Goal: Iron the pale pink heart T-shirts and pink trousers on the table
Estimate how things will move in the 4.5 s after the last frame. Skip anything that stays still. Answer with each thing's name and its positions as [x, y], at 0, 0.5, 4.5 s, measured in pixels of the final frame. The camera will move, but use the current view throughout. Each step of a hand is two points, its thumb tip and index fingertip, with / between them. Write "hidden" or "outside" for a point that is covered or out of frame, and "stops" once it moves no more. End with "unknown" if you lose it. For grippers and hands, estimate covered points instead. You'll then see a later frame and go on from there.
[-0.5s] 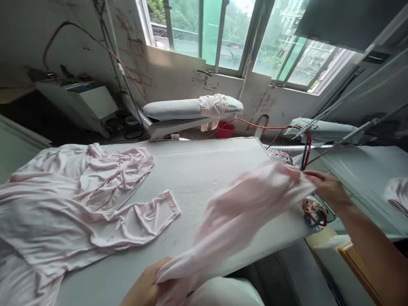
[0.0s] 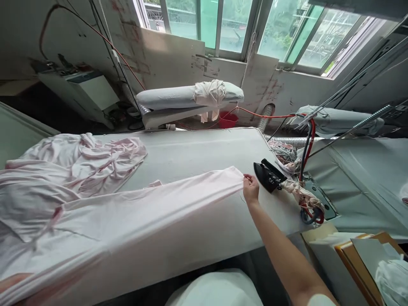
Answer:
pale pink heart T-shirt: [108, 229] [146, 243] [203, 191]
black steam iron: [268, 175] [265, 174] [288, 185]
right hand: [244, 177]/[242, 176] [269, 167]/[272, 161] [270, 209]/[270, 205]

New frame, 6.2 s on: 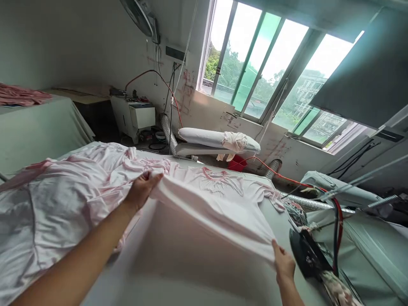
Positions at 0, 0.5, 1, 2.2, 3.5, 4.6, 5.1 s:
pale pink heart T-shirt: [214, 204] [197, 293] hidden [198, 284] [195, 272] [195, 279] [223, 270]
right hand: [272, 242]/[274, 252] outside unknown

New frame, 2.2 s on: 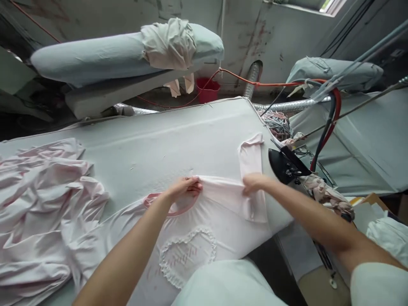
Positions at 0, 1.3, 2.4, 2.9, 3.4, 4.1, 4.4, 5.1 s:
pale pink heart T-shirt: [188, 238] [183, 229] [187, 232] [210, 213] [193, 218] [198, 227] [197, 234] [197, 234]
black steam iron: [286, 165] [286, 165] [286, 165] [286, 165] [286, 165] [286, 165] [287, 168] [236, 210]
left hand: [202, 177]/[200, 183] [201, 205]/[204, 208] [200, 204]/[205, 203] unknown
right hand: [237, 188]/[242, 185] [209, 201]/[206, 202] [204, 203]/[203, 205] [206, 200]/[203, 203] [223, 211]/[228, 194] [257, 167]/[257, 165] [286, 154]/[289, 148] [222, 205]/[228, 205]

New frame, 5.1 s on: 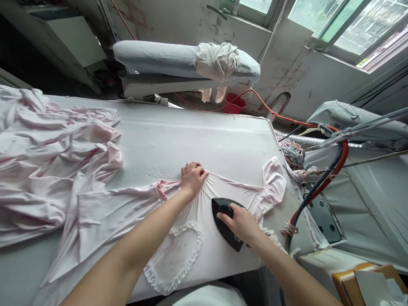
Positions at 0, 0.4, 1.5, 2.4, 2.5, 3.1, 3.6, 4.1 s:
pale pink heart T-shirt: [182, 234] [172, 239] [166, 238] [179, 236] [167, 240] [170, 240] [170, 240] [165, 246]
black steam iron: [229, 222] [206, 185] [143, 184] [203, 147] [203, 147] [203, 147] [209, 147] hidden
left hand: [207, 172]/[204, 175] [130, 193]/[118, 195] [114, 191]/[100, 198] [158, 210]/[158, 214] [153, 214]/[152, 218] [102, 221]/[80, 211] [143, 196]/[143, 185] [30, 275]/[32, 279]
right hand: [218, 211]/[224, 213] [200, 170]/[206, 177] [127, 179]/[145, 180] [160, 212]/[158, 216] unknown

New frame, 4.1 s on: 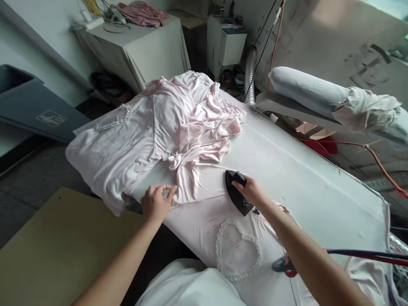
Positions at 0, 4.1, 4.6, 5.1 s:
pale pink heart T-shirt: [140, 136] [138, 153] [169, 173] [199, 180]

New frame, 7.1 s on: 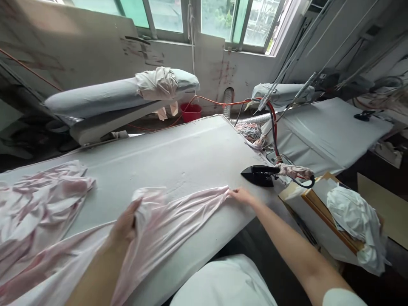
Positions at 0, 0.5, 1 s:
pale pink heart T-shirt: [131, 251] [160, 229] [176, 211]
right hand: [226, 193]/[231, 198] [232, 203]/[231, 201] [227, 170]/[228, 178]

